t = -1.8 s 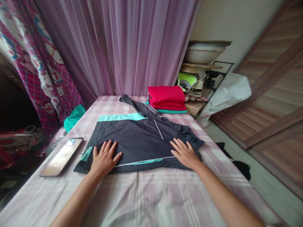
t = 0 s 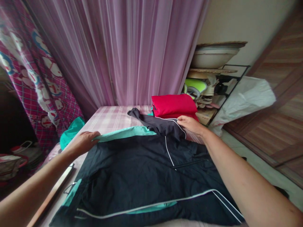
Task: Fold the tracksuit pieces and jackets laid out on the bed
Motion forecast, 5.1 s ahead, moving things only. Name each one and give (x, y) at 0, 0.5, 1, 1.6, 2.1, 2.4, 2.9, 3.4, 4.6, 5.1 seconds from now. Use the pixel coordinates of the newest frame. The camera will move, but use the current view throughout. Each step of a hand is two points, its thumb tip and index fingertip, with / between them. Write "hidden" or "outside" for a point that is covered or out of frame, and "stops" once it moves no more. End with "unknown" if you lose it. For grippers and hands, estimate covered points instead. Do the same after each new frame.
dark track jacket with teal panels: (144, 172) (143, 177) (146, 176) (154, 174) (152, 179) (152, 175) (150, 176) (151, 177) (147, 182) (150, 180)
left hand: (99, 140)/(101, 139) (86, 168)/(100, 162) unknown
right hand: (176, 123)/(175, 124) (188, 160)/(186, 161) (184, 160)/(185, 159) (185, 161)/(183, 160) (196, 170)/(187, 169) (195, 172)/(184, 168) (195, 173)/(186, 171) (199, 168)/(189, 167) (177, 134)/(178, 131) (169, 147)/(166, 142)

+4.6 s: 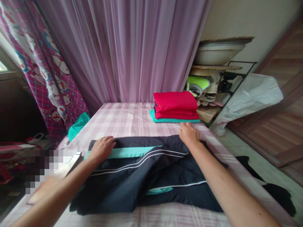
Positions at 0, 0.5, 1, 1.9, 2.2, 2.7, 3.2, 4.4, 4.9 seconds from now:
dark track jacket with teal panels: (147, 172) (149, 171) (149, 172) (152, 170) (152, 169) (152, 166) (149, 168) (148, 167) (148, 162)
right hand: (176, 130)/(178, 127) (168, 141)/(166, 137) (183, 157)/(180, 157) (174, 138)/(174, 140) (174, 132)/(174, 134) (184, 145)/(182, 146) (180, 145)/(182, 149) (187, 140)/(198, 136) (185, 131)/(187, 124)

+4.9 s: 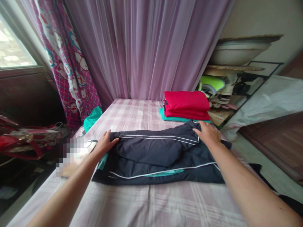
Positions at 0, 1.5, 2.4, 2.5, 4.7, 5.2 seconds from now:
dark track jacket with teal panels: (155, 155) (162, 158) (183, 150) (180, 152) (178, 147) (193, 133)
left hand: (117, 138)/(110, 130) (113, 143)/(107, 146) (171, 133)/(169, 136) (163, 132)/(165, 131) (168, 129)/(161, 129) (174, 121)/(168, 119)
right hand: (194, 130)/(197, 124) (115, 168)/(115, 162) (174, 168)/(172, 159) (166, 169)/(166, 155) (201, 153)/(209, 146) (211, 122)/(212, 116)

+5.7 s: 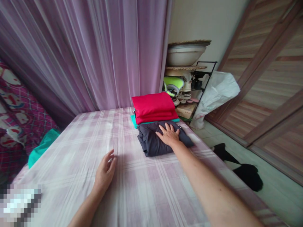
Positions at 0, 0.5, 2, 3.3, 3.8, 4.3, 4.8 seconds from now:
left hand: (116, 157)/(115, 150) (114, 158)/(114, 152) (98, 223)/(102, 204) outside outside outside outside
right hand: (157, 132)/(160, 126) (141, 137)/(144, 130) (182, 190)/(177, 179) (193, 197)/(188, 184) stops

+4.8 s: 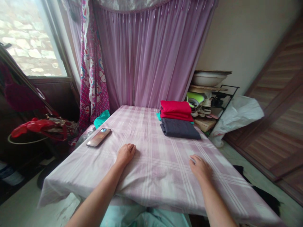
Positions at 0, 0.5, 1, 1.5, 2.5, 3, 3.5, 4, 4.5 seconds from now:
dark track jacket with teal panels: (180, 129) (180, 129) (180, 129) (180, 129) (180, 129) (180, 127) (167, 142) (166, 144) (167, 152)
left hand: (135, 146)/(135, 152) (135, 146)/(134, 152) (135, 146)/(134, 152) (135, 147)/(134, 152) (134, 141)/(134, 146) (134, 136)/(134, 136) (133, 135)/(133, 136) (131, 134)/(131, 133) (131, 134)/(131, 133)
right hand: (192, 160)/(190, 157) (193, 160)/(190, 157) (193, 160)/(191, 157) (193, 160)/(190, 157) (181, 142)/(180, 138) (174, 132)/(173, 131) (160, 127)/(161, 124) (160, 132)/(164, 136) (163, 131)/(165, 130)

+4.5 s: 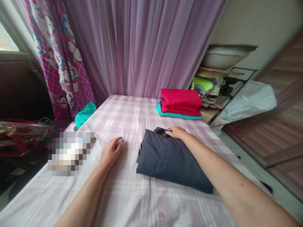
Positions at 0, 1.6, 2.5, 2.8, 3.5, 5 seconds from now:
dark track jacket with teal panels: (170, 159) (144, 98) (131, 107) stops
red, black and white jacket: (180, 99) hidden (179, 97) (178, 99) (167, 135) (167, 95)
left hand: (122, 142)/(123, 138) (99, 136)/(99, 133) (103, 135)/(101, 134) stops
right hand: (166, 132)/(167, 130) (144, 56)/(142, 64) (172, 106)/(171, 99) (173, 98)/(174, 100) (161, 122)/(163, 118) (199, 7)/(200, 9)

